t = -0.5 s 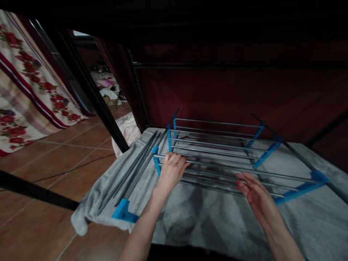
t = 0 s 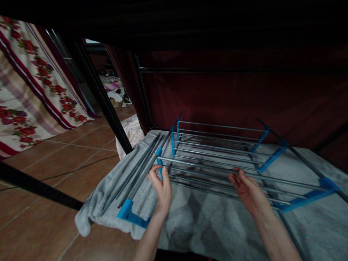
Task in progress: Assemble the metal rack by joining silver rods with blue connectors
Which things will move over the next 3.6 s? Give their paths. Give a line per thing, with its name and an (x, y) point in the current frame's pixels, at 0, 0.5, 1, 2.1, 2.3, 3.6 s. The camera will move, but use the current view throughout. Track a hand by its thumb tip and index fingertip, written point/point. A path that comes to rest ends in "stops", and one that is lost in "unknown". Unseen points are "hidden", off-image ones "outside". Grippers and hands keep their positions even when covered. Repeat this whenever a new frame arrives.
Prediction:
left hand: (164, 170)/(163, 168) (162, 160)/(159, 153) (161, 158)/(161, 153) (164, 158)/(161, 150) (163, 158)/(161, 151) (163, 150)/(161, 147)
right hand: (240, 171)/(240, 175) (240, 172)/(240, 175) (240, 172)/(240, 176) (238, 172)/(239, 174) (238, 171)/(238, 175) (315, 188)/(311, 181)

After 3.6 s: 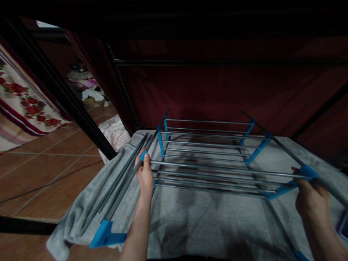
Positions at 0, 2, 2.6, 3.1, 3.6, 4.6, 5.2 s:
metal rack with blue connectors: (209, 157) (200, 155) (201, 157) (203, 159) (202, 152) (204, 155) (204, 155)
left hand: (147, 155)/(146, 151) (151, 177)/(154, 176) (152, 177)/(154, 179) (154, 175)/(154, 178) (155, 171)/(155, 173) (164, 194)/(158, 184) (168, 224)/(172, 210)

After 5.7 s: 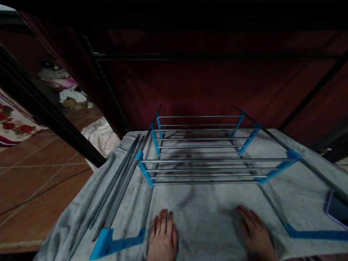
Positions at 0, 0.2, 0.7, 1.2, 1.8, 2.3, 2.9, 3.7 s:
left hand: (170, 228)/(172, 214) (169, 228)/(172, 214) (170, 227)/(172, 212) (171, 228)/(174, 215) (172, 230)/(174, 218) (174, 228)/(173, 213) (176, 229)/(175, 213) (180, 231)/(176, 213)
right hand: (242, 224)/(237, 211) (242, 223)/(237, 210) (243, 221)/(235, 208) (243, 219)/(236, 208) (243, 218)/(235, 207) (235, 220)/(237, 209) (242, 220)/(237, 209) (241, 221)/(237, 209)

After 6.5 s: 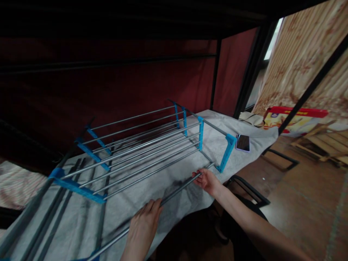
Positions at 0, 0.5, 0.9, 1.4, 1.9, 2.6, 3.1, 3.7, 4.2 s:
metal rack with blue connectors: (155, 149) (155, 149) (155, 149) (155, 149) (155, 149) (154, 149) (151, 150) (147, 152) (150, 153)
silver metal rod: (166, 201) (175, 201) (176, 201) (174, 201) (170, 206) (166, 207) (167, 208) (168, 209) (177, 204)
left hand: (158, 209)/(161, 202) (174, 203)/(179, 199) (176, 202)/(180, 198) (178, 200)/(182, 198) (184, 199)/(187, 201) (182, 198)/(186, 194) (182, 199)/(186, 193) (186, 201)/(190, 198) (187, 200)/(187, 198)
right hand: (198, 173)/(198, 172) (202, 178)/(202, 178) (203, 179)/(203, 179) (204, 179)/(203, 178) (222, 179)/(220, 180) (223, 173)/(220, 171) unknown

